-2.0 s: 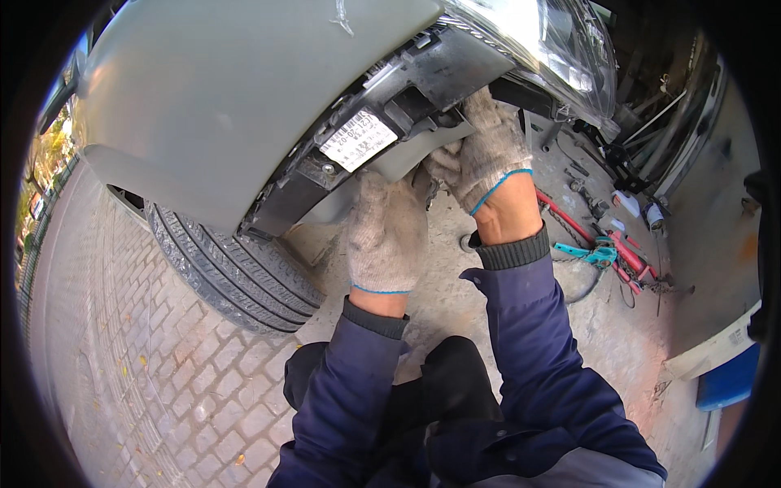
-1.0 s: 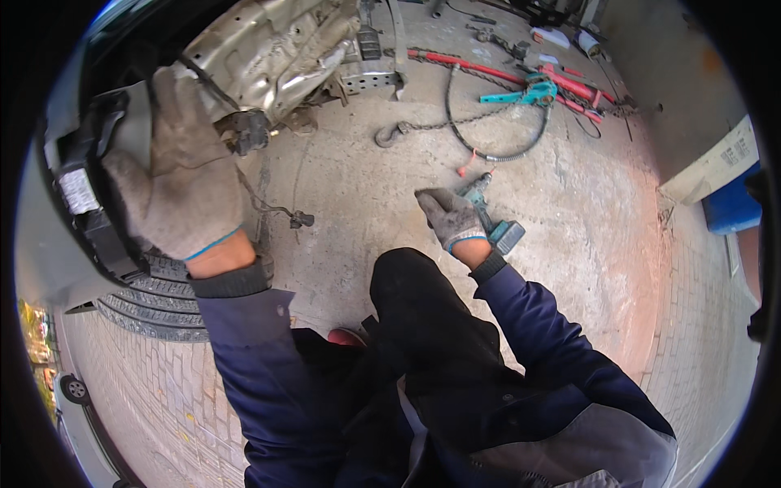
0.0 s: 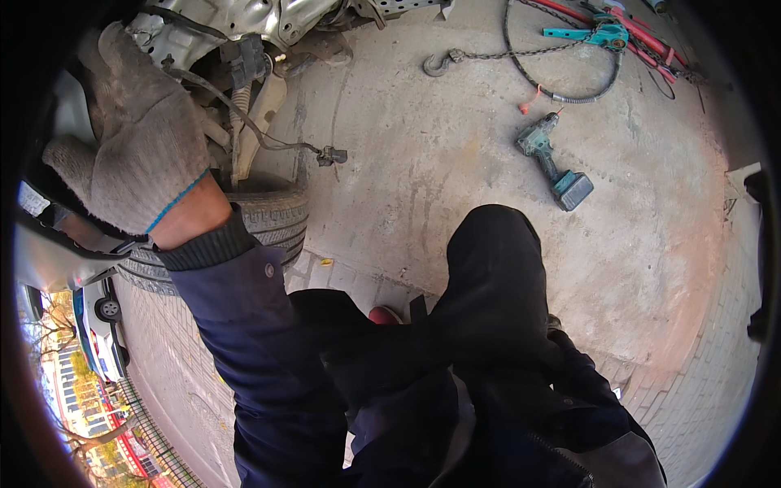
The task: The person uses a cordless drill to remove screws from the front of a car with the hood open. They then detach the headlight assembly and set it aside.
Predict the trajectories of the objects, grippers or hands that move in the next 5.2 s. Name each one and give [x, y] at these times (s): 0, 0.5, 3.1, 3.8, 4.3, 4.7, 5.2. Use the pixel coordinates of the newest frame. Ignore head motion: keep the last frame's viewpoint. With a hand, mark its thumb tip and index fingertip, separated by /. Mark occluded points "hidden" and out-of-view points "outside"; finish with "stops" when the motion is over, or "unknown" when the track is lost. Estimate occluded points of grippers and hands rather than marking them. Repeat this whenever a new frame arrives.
right hand: [528, 318]/[532, 314] [424, 195]/[424, 165] [454, 298]/[457, 295] [498, 225]/[500, 226] [506, 200]/[511, 190] [501, 237]/[503, 232] [495, 218]/[496, 211]

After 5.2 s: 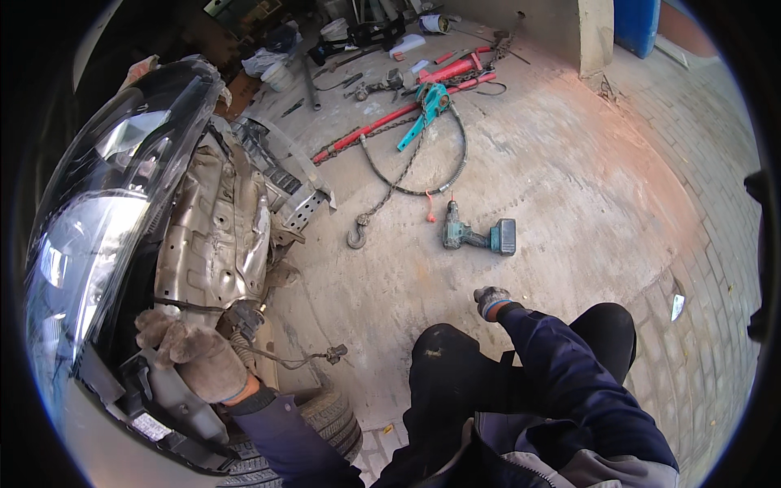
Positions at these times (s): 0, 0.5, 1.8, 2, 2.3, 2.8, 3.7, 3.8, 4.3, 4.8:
teal cordless drill: [476, 237] [474, 236] [282, 439] [276, 436] [286, 413] [273, 401] [232, 476] [220, 486] [239, 466] [236, 460]
left hand: [147, 345]/[141, 331] [151, 373]/[141, 356] [199, 308]/[192, 277] [204, 302]/[199, 271] [207, 296]/[204, 265] [205, 294]/[205, 262] [205, 324]/[205, 291] [200, 325]/[201, 290] [184, 317]/[184, 284] [187, 310]/[192, 280]
right hand: [481, 304]/[479, 298] [479, 232]/[475, 226] [305, 447]/[277, 411] [300, 451]/[277, 411] [313, 459]/[288, 433] [313, 431]/[276, 404] [302, 466]/[265, 436] [287, 473]/[248, 445] [287, 465]/[264, 427] [283, 471]/[248, 429]

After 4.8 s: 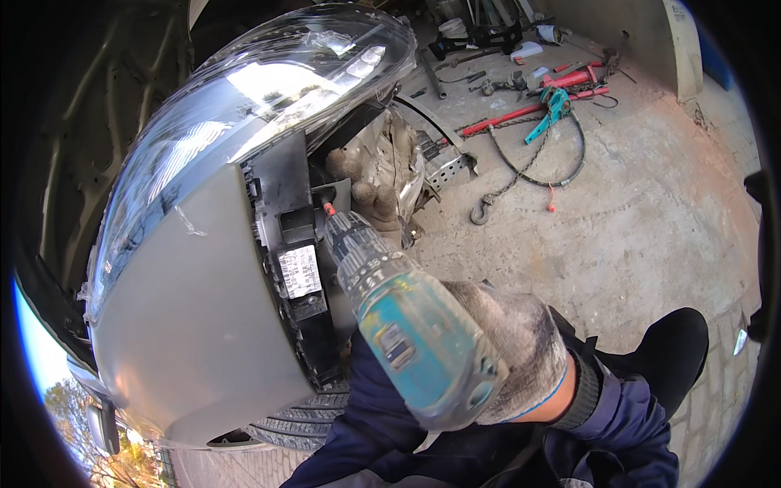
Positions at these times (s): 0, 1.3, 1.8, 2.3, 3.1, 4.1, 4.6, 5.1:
teal cordless drill: [409, 323] [492, 252] [471, 260] [466, 254] [441, 274] [416, 334] [542, 218] [486, 258]
left hand: [343, 208]/[359, 180] [448, 349]/[432, 327] [339, 240]/[175, 252] [333, 242]/[180, 246] [327, 233]/[190, 233] [304, 242]/[178, 242] [315, 249]/[186, 233] [313, 262]/[179, 255]
right hand: [428, 369]/[423, 300] [487, 329]/[460, 288] [482, 333]/[457, 294] [484, 310]/[459, 261] [469, 328]/[440, 262] [464, 336]/[451, 293] [561, 239]/[511, 242] [514, 297]/[457, 286]

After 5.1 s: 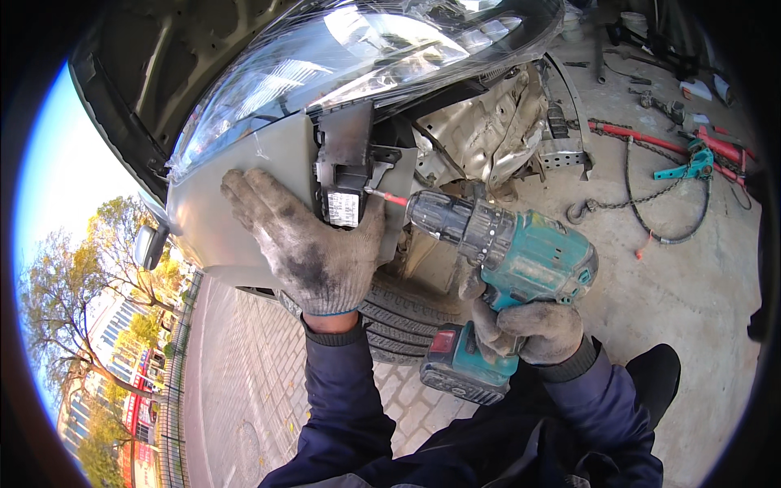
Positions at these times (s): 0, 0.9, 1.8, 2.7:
teal cordless drill: [506, 278] [462, 232] [492, 261] [473, 236]
right hand: [502, 327]/[469, 284] [476, 278]/[434, 266] [483, 309]/[450, 279] [464, 290]/[440, 272]

